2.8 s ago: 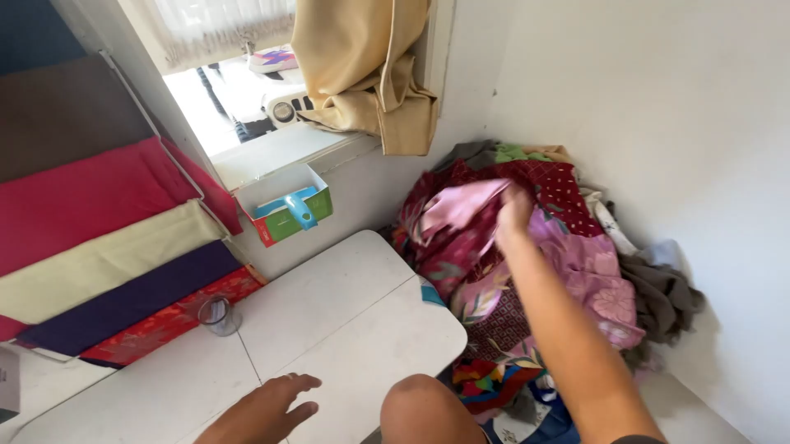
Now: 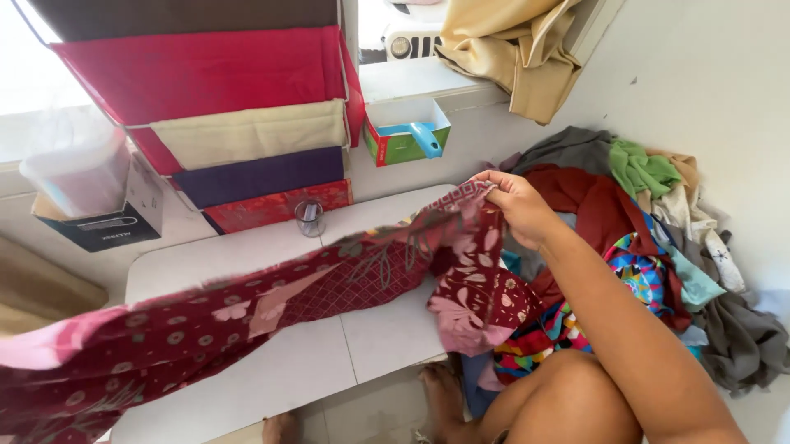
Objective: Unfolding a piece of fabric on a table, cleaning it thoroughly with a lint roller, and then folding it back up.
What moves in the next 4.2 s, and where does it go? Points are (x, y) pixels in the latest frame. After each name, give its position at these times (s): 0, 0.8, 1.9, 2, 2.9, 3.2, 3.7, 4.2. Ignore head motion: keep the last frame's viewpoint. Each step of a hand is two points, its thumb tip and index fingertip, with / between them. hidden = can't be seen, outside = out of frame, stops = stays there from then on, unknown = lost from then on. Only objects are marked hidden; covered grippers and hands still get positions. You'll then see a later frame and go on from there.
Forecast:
maroon and pink floral fabric: (309, 286) (334, 304) (309, 307) (310, 306) (318, 292) (323, 306) (315, 308) (323, 307)
right hand: (476, 193)/(467, 189) (358, 267)/(354, 253) (432, 278)/(429, 250) (433, 283)/(417, 261) (522, 174)/(513, 166) (397, 313)/(387, 314) (385, 299)/(375, 299) (391, 298)/(384, 299)

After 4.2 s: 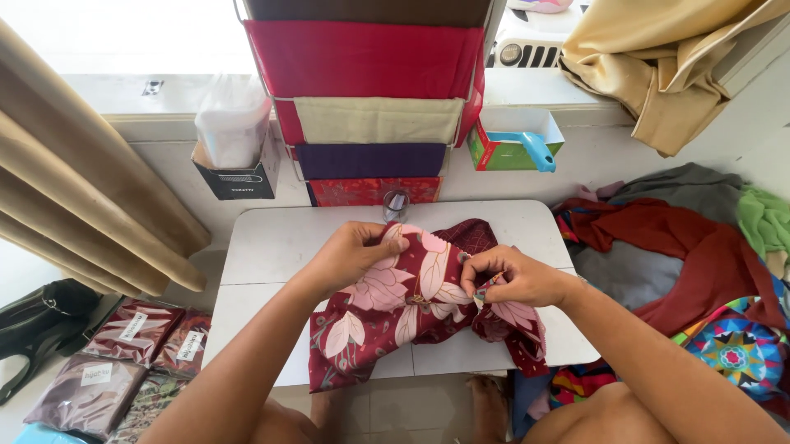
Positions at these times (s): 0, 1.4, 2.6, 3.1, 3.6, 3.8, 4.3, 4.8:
maroon and pink floral fabric: (417, 290) (388, 258) (419, 277) (429, 272) (441, 276) (448, 269) (367, 267) (363, 265)
left hand: (400, 249)/(403, 252) (100, 164)/(136, 182) (415, 248)/(419, 251) (432, 248)/(437, 256) (446, 259)/(447, 258) (451, 264)/(452, 263) (446, 255)/(453, 254) (437, 249)/(439, 247)
right hand: (485, 298)/(477, 297) (666, 191)/(654, 188) (500, 247)/(498, 233) (483, 261)/(474, 244) (479, 265)/(475, 238) (476, 265)/(479, 240) (455, 267)/(465, 252) (435, 287)/(452, 247)

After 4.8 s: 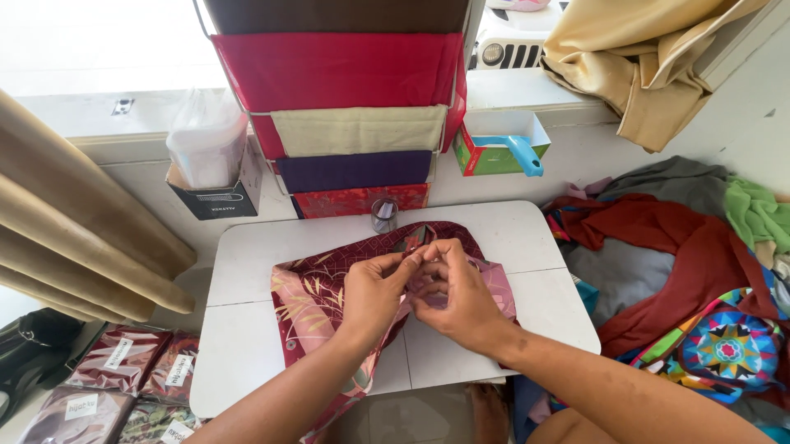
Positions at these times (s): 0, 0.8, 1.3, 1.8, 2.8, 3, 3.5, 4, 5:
maroon and pink floral fabric: (339, 284) (394, 297) (394, 321) (376, 320) (293, 381) (310, 347) (340, 433) (306, 355) (340, 343)
left hand: (414, 261)/(417, 259) (393, 276)/(400, 270) outside outside outside (3, 266)/(16, 253) outside (38, 266)/(43, 254) (92, 280)/(99, 269)
right hand: (415, 301)/(429, 259) (415, 318)/(428, 284) (458, 328)/(445, 326) (447, 365)/(430, 368) (517, 403)/(525, 387) (540, 327)/(542, 308) (673, 439)/(675, 427) (551, 326)/(547, 320) (573, 323)/(581, 303)

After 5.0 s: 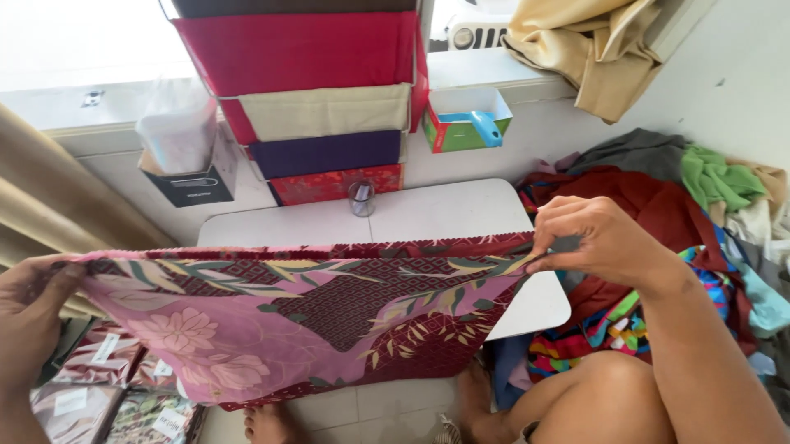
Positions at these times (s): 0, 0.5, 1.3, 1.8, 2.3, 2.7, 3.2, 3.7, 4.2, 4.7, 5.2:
maroon and pink floral fabric: (321, 314) (307, 321) (311, 320) (372, 342) (365, 297) (368, 281) (366, 287) (369, 292) (373, 295) stops
blue lint roller: (479, 121) (479, 121) (479, 121) (479, 121) (479, 121) (479, 121) (479, 121) (479, 121) (479, 121) (479, 121) (491, 269)
left hand: (72, 272)/(78, 260) (71, 275)/(85, 266) (55, 284)/(67, 273) (61, 393)/(73, 401) (198, 220)/(199, 215) (234, 225)/(234, 222) (302, 274)/(288, 244) (309, 289)/(292, 256) (312, 290)/(295, 255) (325, 304)/(312, 259) (318, 333)/(311, 273)
right hand: (534, 279)/(540, 260) (535, 284)/(545, 267) (519, 278)/(533, 249) (636, 290)/(641, 284) (509, 185)/(507, 177) (471, 186)/(466, 181) (427, 241)/(437, 207) (427, 248)/(439, 210) (429, 249)/(441, 211) (471, 123)/(497, 82) (516, 281)/(518, 264)

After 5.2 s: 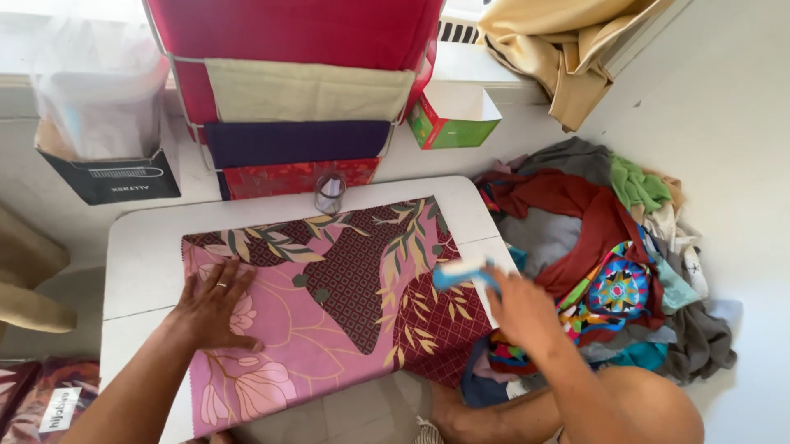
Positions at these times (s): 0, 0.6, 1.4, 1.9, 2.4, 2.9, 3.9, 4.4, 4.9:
blue lint roller: (462, 275) (420, 218) (448, 269) (426, 209) (479, 325) (404, 278) (424, 338) (391, 229) (401, 254)
left hand: (257, 340)/(250, 268) (251, 347)/(251, 270) (250, 347)/(249, 269) (248, 349)/(247, 270) (250, 356)/(247, 271) (244, 358)/(246, 269) stops
right hand: (489, 289)/(489, 271) (436, 235)/(434, 218) (463, 291)/(462, 273) (439, 227)/(439, 210) (502, 361)/(497, 326) (420, 305)/(419, 281) (445, 371)/(440, 338) (403, 249)/(402, 232) (414, 284)/(412, 260)

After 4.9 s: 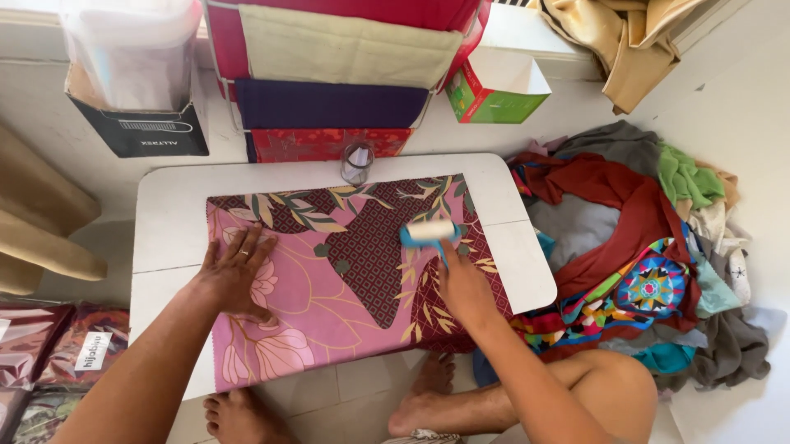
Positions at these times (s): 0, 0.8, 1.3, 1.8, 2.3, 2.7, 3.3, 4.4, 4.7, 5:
blue lint roller: (432, 234) (337, 331) (300, 329) (499, 277) (359, 290) (242, 298) (455, 250) (236, 254) (324, 230) (464, 211)
left hand: (267, 321)/(272, 237) (249, 290)/(248, 246) (248, 308)/(252, 252) (236, 314)/(243, 252) (226, 269)/(241, 249) (211, 268)/(232, 250) (231, 293)/(237, 252) (195, 260)/(220, 209) (224, 284)/(227, 229) (228, 288)/(228, 237)
right hand: (443, 266)/(443, 242) (379, 334)/(354, 320) (347, 332)/(323, 317) (535, 277)/(512, 264) (396, 297)/(374, 280) (290, 299)/(263, 281) (488, 252)/(470, 238) (273, 246)/(247, 235) (362, 229)/(339, 214) (492, 209)/(474, 196)

